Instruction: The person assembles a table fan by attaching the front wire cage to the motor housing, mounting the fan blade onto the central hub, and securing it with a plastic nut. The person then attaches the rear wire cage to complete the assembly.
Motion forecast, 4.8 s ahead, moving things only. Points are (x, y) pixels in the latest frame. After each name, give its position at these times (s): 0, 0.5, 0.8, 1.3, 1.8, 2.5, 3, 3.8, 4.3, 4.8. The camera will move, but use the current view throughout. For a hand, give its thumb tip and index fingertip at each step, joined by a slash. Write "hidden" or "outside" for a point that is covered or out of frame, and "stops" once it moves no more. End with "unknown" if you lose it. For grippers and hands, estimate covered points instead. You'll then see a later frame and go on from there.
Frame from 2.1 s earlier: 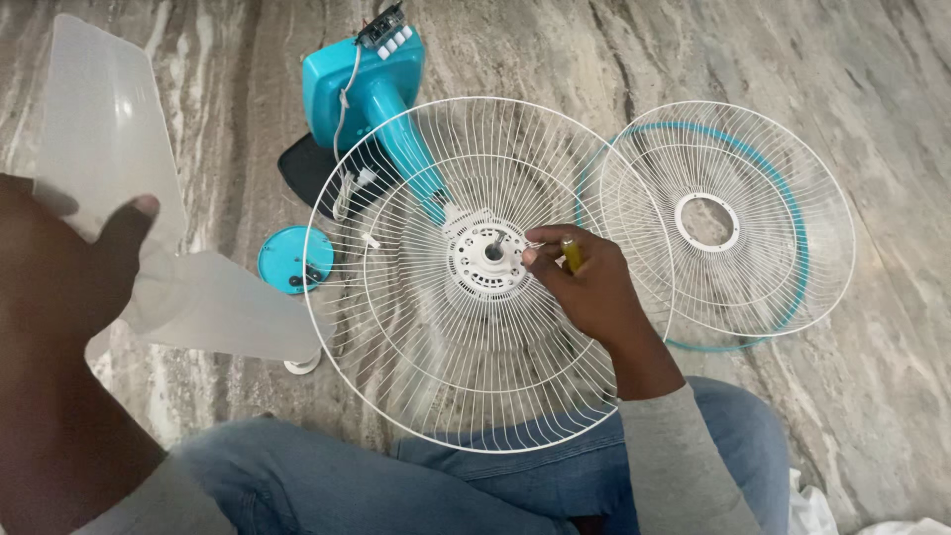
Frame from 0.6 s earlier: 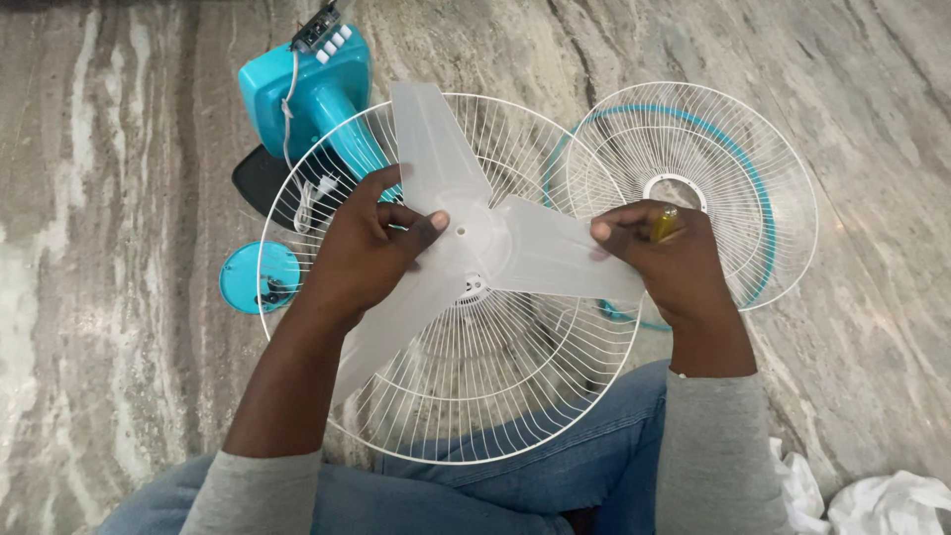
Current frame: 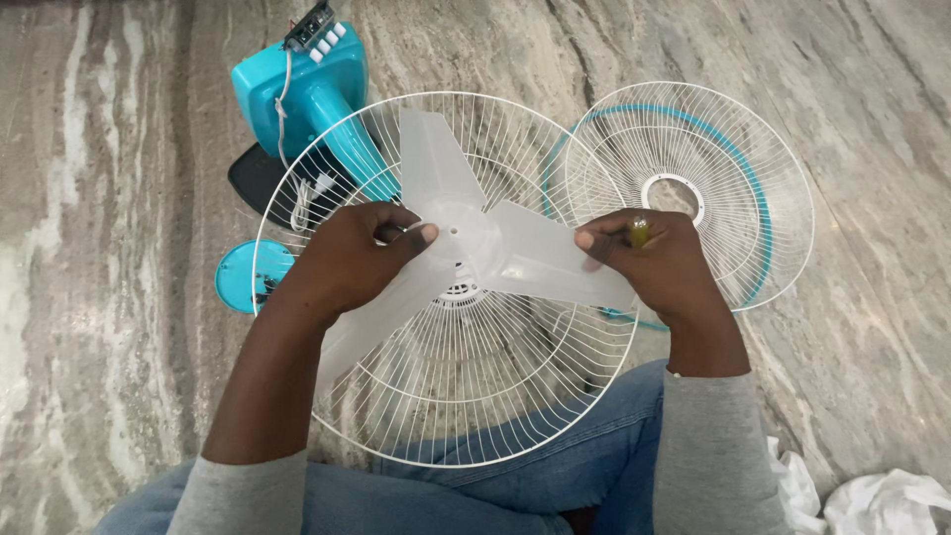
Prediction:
yellow-handled screwdriver: (639, 233) (598, 271) (583, 286) (588, 248) (594, 238) (603, 242) (557, 259) (510, 290) stops
left hand: (433, 232)/(414, 230) (429, 243)/(400, 223) (436, 231)/(424, 202) (460, 261)/(458, 235) (454, 244)/(450, 242) (454, 253)/(456, 237) (448, 242)/(448, 242) (451, 246)/(449, 241) (455, 248)/(453, 238) (450, 240)/(454, 240)
right hand: (580, 241)/(588, 235) (560, 286)/(565, 284) (549, 310)/(564, 311) (546, 246)/(553, 248) (553, 237)/(562, 212) (557, 230)/(562, 222) (510, 257)/(518, 228) (505, 279)/(477, 247) stops

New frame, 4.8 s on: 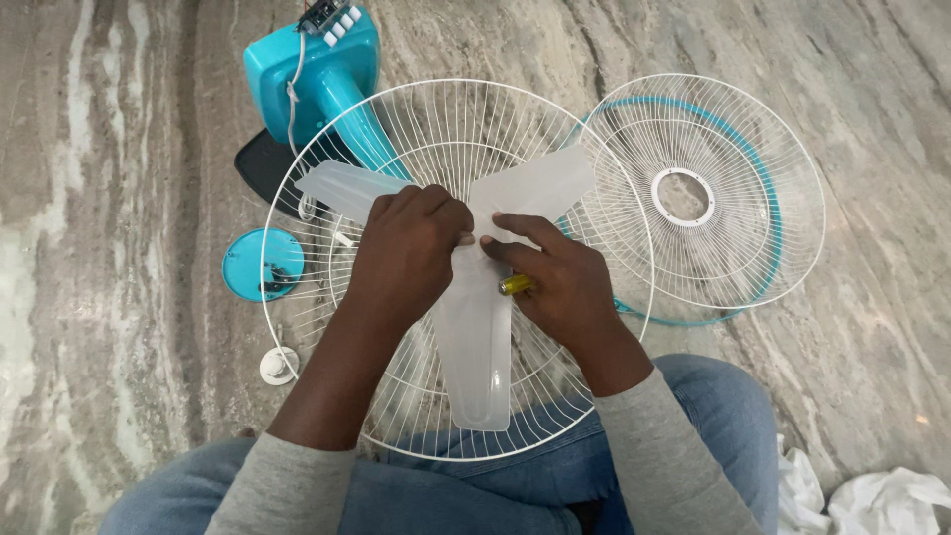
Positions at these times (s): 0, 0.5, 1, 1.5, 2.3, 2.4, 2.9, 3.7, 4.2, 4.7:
yellow-handled screwdriver: (517, 284) (569, 265) (557, 256) (543, 264) (538, 269) (532, 280) (529, 270) (524, 262) (507, 268) (569, 249)
left hand: (458, 235)/(462, 235) (448, 234)/(459, 239) (452, 232)/(454, 235) (465, 236)/(446, 235) stops
right hand: (504, 275)/(485, 246) (520, 244)/(530, 218) (519, 261)/(526, 233) (507, 267)/(512, 278) (499, 273)/(514, 299) (491, 288)/(514, 310) (490, 279)/(507, 298) (493, 263)/(507, 287) (478, 271)/(491, 305) (525, 244)/(531, 270)

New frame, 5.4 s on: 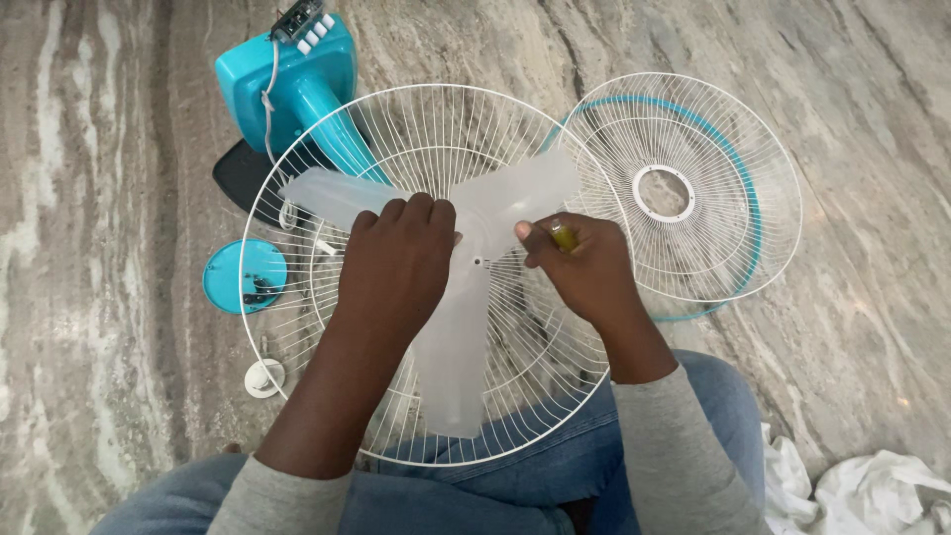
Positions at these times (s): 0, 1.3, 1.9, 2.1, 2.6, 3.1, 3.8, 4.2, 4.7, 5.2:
yellow-handled screwdriver: (563, 236) (519, 264) (524, 260) (522, 259) (514, 261) (514, 263) (512, 266) (538, 265) (556, 250) (519, 267)
left hand: (455, 239)/(438, 231) (416, 221)/(416, 216) (350, 208)/(300, 184) (367, 218)/(325, 189) (398, 237)/(366, 200) (466, 242)/(447, 238) (464, 235)/(445, 235) (460, 241)/(445, 237) (454, 243)/(452, 244) (453, 241)/(435, 243)
right hand: (521, 233)/(526, 246) (479, 278)/(471, 277) (483, 267)/(476, 269) (483, 268)/(476, 272) (480, 267)/(477, 279) (479, 269)/(476, 283) (477, 270)/(490, 298) (497, 265)/(502, 292) (517, 244)/(524, 250) (483, 268)/(495, 293)

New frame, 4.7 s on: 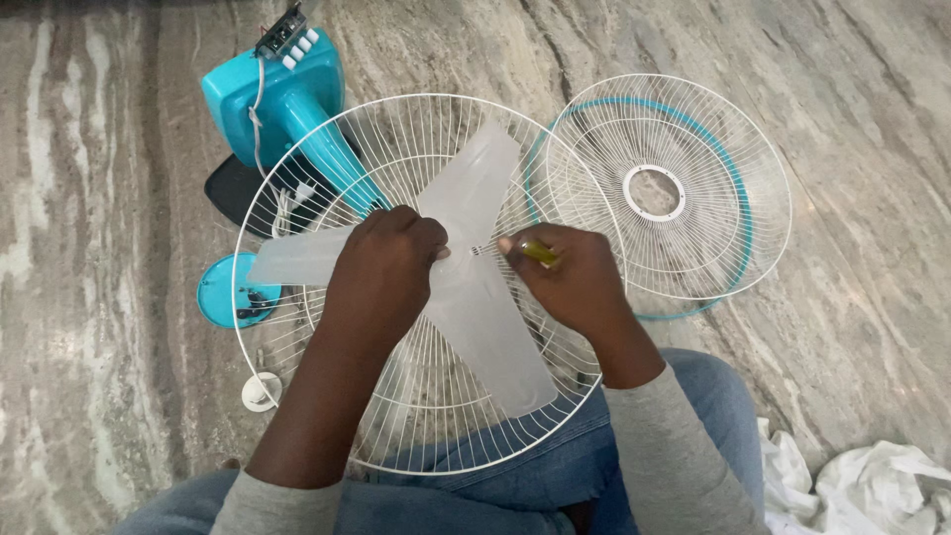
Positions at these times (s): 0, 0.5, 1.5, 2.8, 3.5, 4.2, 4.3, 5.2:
yellow-handled screwdriver: (539, 253) (504, 271) (507, 279) (506, 272) (501, 269) (508, 266) stops
left hand: (438, 250)/(435, 251) (438, 248)/(420, 251) (427, 246)/(417, 261) (434, 237)/(417, 259) (436, 240)/(419, 258) (426, 255)/(424, 244) (421, 246)/(415, 239) (441, 247)/(426, 242)
right hand: (500, 248)/(508, 254) (468, 273)/(482, 298) (470, 286)/(490, 312) (472, 284)/(471, 298) (472, 281)/(476, 295) (474, 278)/(474, 289) (474, 278)/(474, 291) (468, 271)/(481, 292)

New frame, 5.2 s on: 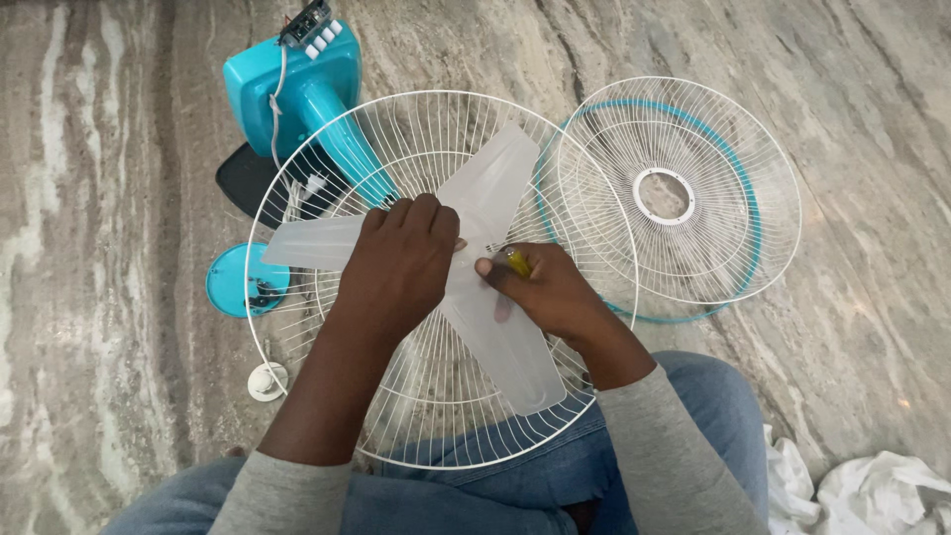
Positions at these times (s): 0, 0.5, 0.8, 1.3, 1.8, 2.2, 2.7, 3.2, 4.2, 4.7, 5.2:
left hand: (453, 242)/(439, 236) (449, 241)/(439, 235) (455, 239)/(437, 235) (459, 235)/(437, 234) (462, 223)/(434, 247) (460, 229)/(436, 242) (465, 249)/(439, 235) (456, 236)/(434, 245) (461, 238)/(436, 236) (454, 238)/(436, 235) (447, 245)/(437, 239)
right hand: (479, 266)/(491, 288) (476, 265)/(489, 284) (478, 266)/(490, 287) (477, 267)/(489, 289) (474, 268)/(487, 291) (475, 269)/(486, 289) (475, 276)/(488, 295) (476, 273)/(492, 294) (476, 284)/(483, 281) (478, 282)/(482, 279) (492, 268)/(498, 254)

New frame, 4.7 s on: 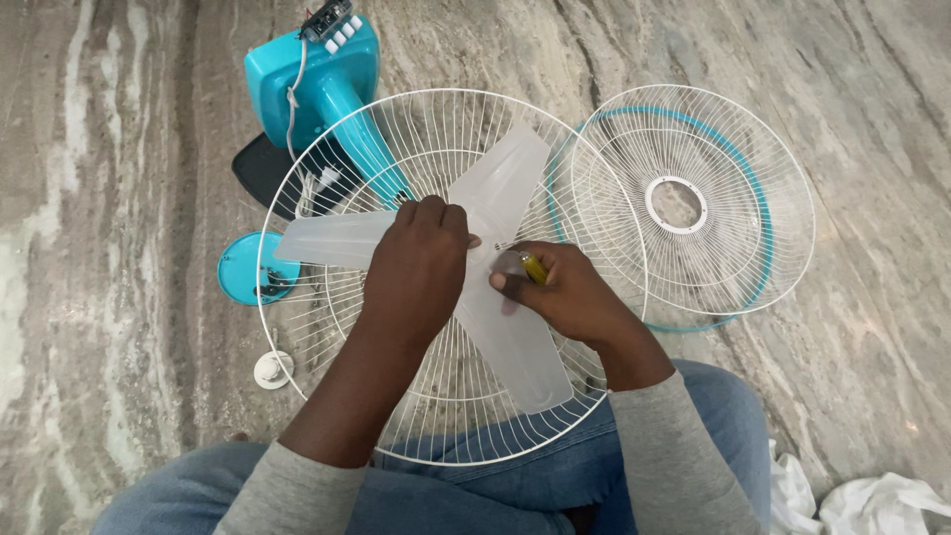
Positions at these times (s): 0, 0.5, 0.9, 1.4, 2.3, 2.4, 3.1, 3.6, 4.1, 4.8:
yellow-handled screwdriver: (533, 269) (549, 258) (558, 254) (566, 253) (620, 245) (652, 247) (668, 291) (665, 289) (663, 286) (657, 290)
white plastic nut: (273, 369) (273, 369) (273, 369) (273, 369) (273, 369) (273, 369) (265, 380) (150, 276) (436, 229) (470, 238)
left hand: (472, 239)/(454, 234) (465, 245)/(455, 238) (432, 229)/(403, 211) (410, 225)/(398, 224) (363, 191)/(344, 186) (244, 162)/(213, 177) (272, 370)/(234, 378) (176, 280)/(102, 286) (446, 242)/(425, 210) (480, 260)/(462, 223)
right hand: (493, 283)/(497, 280) (508, 270)/(513, 256) (520, 260)/(521, 256) (526, 254)/(526, 250) (602, 204)/(582, 215) (672, 194)/(625, 208) (676, 258)/(646, 267) (668, 256)/(640, 268) (662, 251)/(637, 264) (656, 253)/(630, 267)

